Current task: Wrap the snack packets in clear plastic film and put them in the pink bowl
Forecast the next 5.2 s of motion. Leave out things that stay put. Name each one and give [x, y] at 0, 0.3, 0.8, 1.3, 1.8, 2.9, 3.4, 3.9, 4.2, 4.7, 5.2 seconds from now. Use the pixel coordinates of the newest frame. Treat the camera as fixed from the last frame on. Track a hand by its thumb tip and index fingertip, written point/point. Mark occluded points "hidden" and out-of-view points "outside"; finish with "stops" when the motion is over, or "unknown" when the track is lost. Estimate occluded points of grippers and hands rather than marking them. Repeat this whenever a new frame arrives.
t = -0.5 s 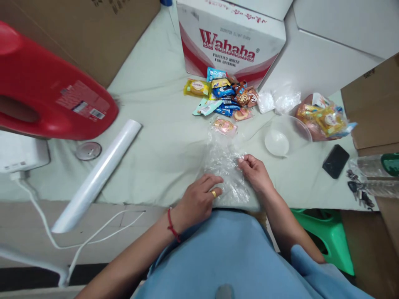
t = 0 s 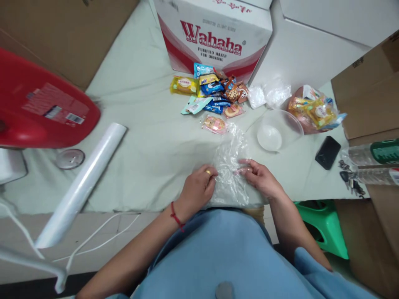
clear plastic film sheet: [230, 168] [230, 169] [231, 162] [225, 164] [203, 160] [200, 159] [205, 166] [209, 166] [211, 164] [209, 168] [209, 168]
left hand: [212, 177]/[218, 178] [218, 175]/[219, 176] [233, 180]/[229, 178] [219, 168]/[221, 171] [164, 176]/[156, 164] [182, 180]/[182, 162] [181, 178]/[183, 160] [191, 162]/[196, 147] [188, 159]/[192, 145] stops
right hand: [240, 173]/[237, 163] [247, 180]/[244, 162] [235, 173]/[238, 160] [231, 167]/[233, 157] [239, 167]/[241, 160] [225, 169]/[219, 170] [225, 165]/[222, 150] [227, 164]/[224, 149] [243, 142]/[243, 127] [230, 95]/[237, 90] [215, 94]/[212, 94]

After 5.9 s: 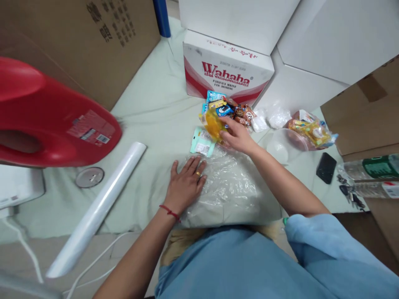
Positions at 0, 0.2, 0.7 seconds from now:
yellow snack packet: [213, 125] [231, 174] [228, 182]
left hand: [204, 176]/[208, 163] [204, 176]/[208, 162] [207, 190]/[210, 172]
right hand: [221, 131]/[213, 120] [237, 168]/[225, 165] [231, 189]/[224, 175]

